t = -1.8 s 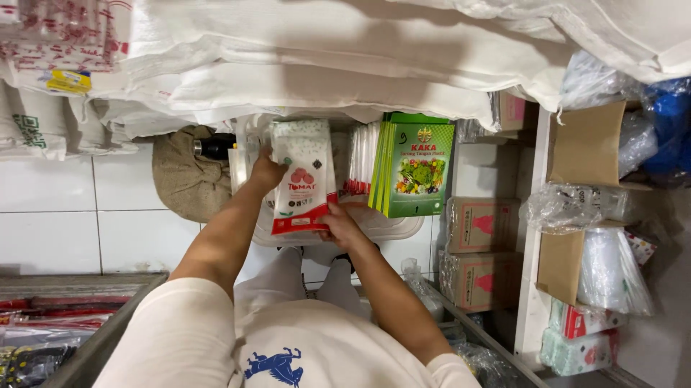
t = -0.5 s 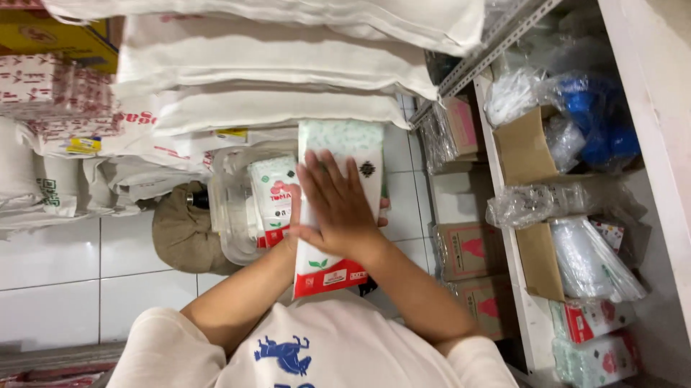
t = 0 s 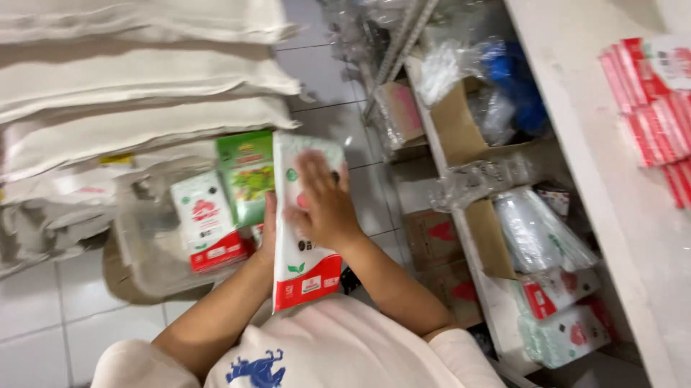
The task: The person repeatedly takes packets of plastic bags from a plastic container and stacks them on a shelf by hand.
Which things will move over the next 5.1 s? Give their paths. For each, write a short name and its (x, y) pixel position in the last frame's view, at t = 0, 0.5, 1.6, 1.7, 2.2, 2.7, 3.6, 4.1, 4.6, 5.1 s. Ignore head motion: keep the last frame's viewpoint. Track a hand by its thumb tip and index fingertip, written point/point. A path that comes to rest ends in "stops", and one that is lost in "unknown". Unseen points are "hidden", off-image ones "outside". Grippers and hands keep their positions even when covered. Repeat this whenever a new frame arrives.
white and red TOMAT plastic bag packet: (308, 221) (498, 190) (643, 162) (668, 144) (690, 71) outside outside stops
left hand: (262, 192)/(317, 182) (512, 265)/(509, 230) (632, 162)/(629, 153) (649, 127)/(649, 129) (687, 50)/(681, 57) outside/(679, 93) (586, 56)/(589, 59) (504, 114)/(510, 112) (415, 175)/(420, 174) (333, 206)/(338, 205)
right hand: (285, 210)/(304, 160) (514, 204)/(473, 171) (584, 183)/(623, 162) (609, 170)/(657, 156) (682, 122)/(670, 108) outside (669, 159)/(670, 145) (619, 185)/(619, 171) (507, 193)/(501, 178) (378, 226)/(366, 225)

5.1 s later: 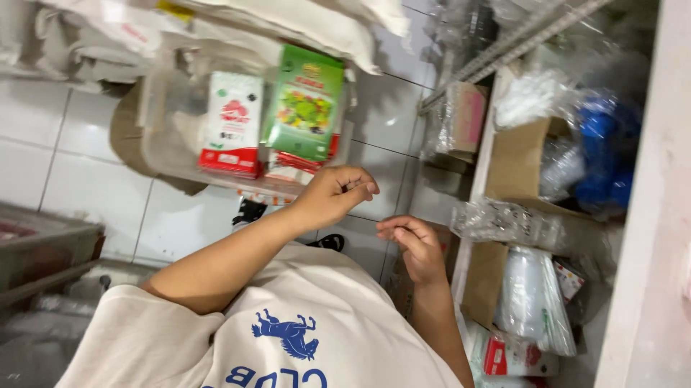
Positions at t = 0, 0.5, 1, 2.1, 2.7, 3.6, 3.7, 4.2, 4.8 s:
white and red TOMAT plastic bag packet: (232, 122) (232, 122) (243, 129) (190, 118) (202, 53) (483, 231) (514, 241) outside outside
left hand: (368, 190)/(372, 191) (242, 140)/(240, 145) (247, 124)/(242, 95) (162, 80)/(196, 81) (261, 61)/(310, 80) (452, 187)/(478, 190) (482, 184)/(506, 218) outside/(628, 370) (681, 281)/outside
right hand: (397, 230)/(386, 223) (279, 197)/(273, 190) (259, 185)/(265, 172) (237, 185)/(238, 169) (171, 158)/(185, 100) (449, 215)/(500, 188) (470, 223)/(514, 200) outside/(660, 262) outside/(654, 258)

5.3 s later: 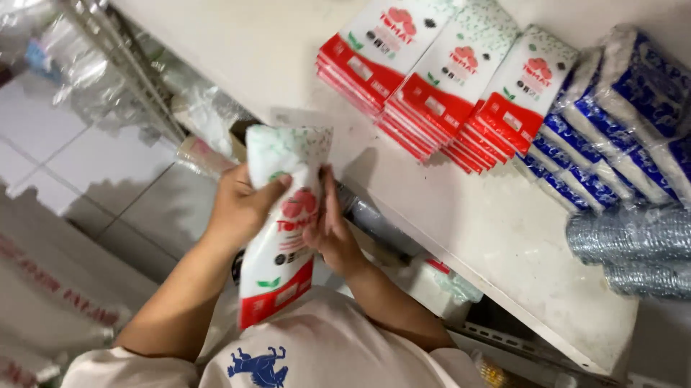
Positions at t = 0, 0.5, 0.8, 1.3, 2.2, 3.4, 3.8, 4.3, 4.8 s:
white and red TOMAT plastic bag packet: (284, 223) (363, 61) (405, 26) (403, 29) (371, 33) stops
left hand: (286, 175)/(291, 163) (376, 16)/(379, 17) (409, 19)/(403, 14) (387, 22)/(379, 18) (220, 284)/(212, 256) outside outside outside outside
right hand: (308, 229)/(315, 175) (363, 151)/(351, 144) (393, 124)/(389, 111) (384, 142)/(382, 122) (323, 260)/(315, 245) outside outside outside outside

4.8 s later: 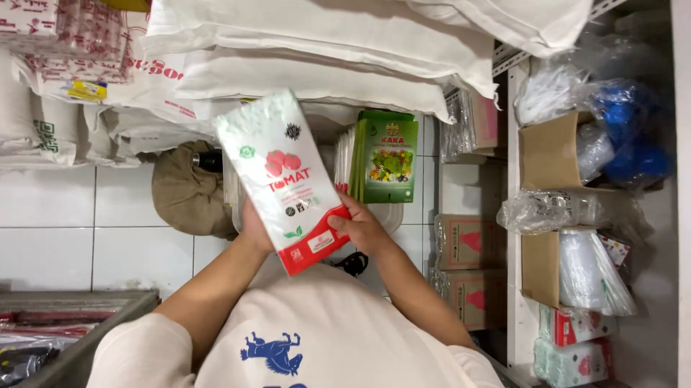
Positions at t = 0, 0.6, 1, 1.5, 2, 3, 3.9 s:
white and red TOMAT plastic bag packet: (286, 181) (393, 180) (461, 225) (574, 241) outside outside outside
left hand: (263, 174)/(301, 169) (355, 168)/(407, 173) (421, 191)/(464, 200) (530, 209)/(569, 212) outside outside outside
right hand: (330, 219)/(324, 191) (378, 205)/(424, 164) (458, 177)/(497, 142) (541, 251)/(598, 216) outside outside outside

